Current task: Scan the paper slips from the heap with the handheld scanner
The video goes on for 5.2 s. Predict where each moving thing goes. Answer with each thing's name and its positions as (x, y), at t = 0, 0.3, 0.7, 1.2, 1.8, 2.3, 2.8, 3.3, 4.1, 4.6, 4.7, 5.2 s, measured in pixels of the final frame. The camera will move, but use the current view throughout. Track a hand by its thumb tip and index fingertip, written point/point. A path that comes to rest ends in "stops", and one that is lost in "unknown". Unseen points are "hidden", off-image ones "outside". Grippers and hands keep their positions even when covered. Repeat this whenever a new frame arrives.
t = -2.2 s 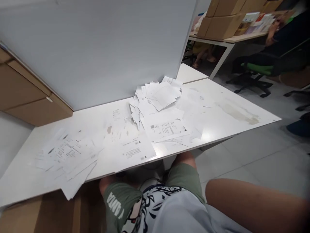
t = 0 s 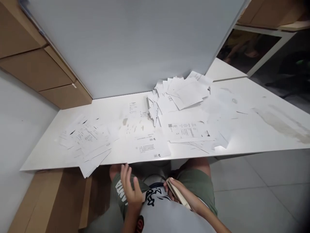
cream handheld stapler-like device: (178, 195) (164, 186) (163, 184) (163, 186) (169, 181) (173, 180) (173, 181) (166, 185) (166, 184) stops
white slip with a text block and two logos: (148, 147) (148, 147) (148, 146) (151, 155) (148, 156) (147, 157) (148, 156) (152, 158) stops
right hand: (170, 174)/(167, 182) (155, 175)/(155, 180) (152, 176)/(155, 178) (152, 172)/(152, 179) (163, 167)/(162, 171) (170, 166)/(166, 165) (168, 169)/(163, 167) (159, 173)/(154, 174) (160, 171)/(157, 174) (160, 169)/(157, 172) (160, 169)/(157, 171) (157, 174)/(154, 174)

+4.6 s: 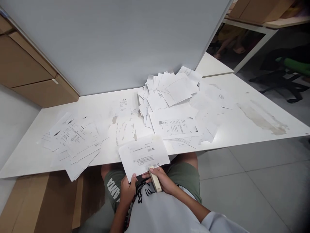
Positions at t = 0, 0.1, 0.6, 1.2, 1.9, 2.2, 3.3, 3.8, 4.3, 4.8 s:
cream handheld stapler-like device: (155, 180) (155, 180) (154, 180) (153, 178) (187, 165) (180, 169) (170, 173) (159, 177) (154, 186) (156, 185)
white slip with a text block and two logos: (143, 156) (144, 156) (143, 156) (148, 153) (159, 118) (155, 121) (167, 125) stops
white slip with dense form print: (123, 105) (123, 105) (123, 105) (123, 105) (123, 105) (123, 105) (120, 110) (126, 154) (134, 160) (133, 162)
left hand: (135, 174)/(135, 181) (135, 174)/(136, 181) (135, 173)/(136, 180) (140, 172)/(141, 178) (147, 127)/(147, 129) (140, 131)/(140, 133) (124, 114)/(118, 107) (130, 168)/(128, 147) (137, 170)/(134, 153) (138, 171)/(136, 154)
right hand: (149, 168)/(147, 170) (149, 167)/(147, 169) (146, 173)/(143, 173) (147, 176)/(144, 171) (187, 154)/(181, 149) (177, 158)/(171, 148) (166, 169)/(163, 160) (150, 173)/(149, 167) (144, 174)/(143, 180) (147, 173)/(144, 178)

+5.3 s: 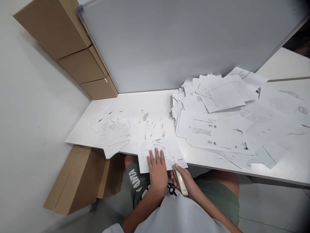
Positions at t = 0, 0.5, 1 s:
right hand: (174, 164)/(168, 173) (172, 165)/(171, 169) (177, 168)/(170, 166)

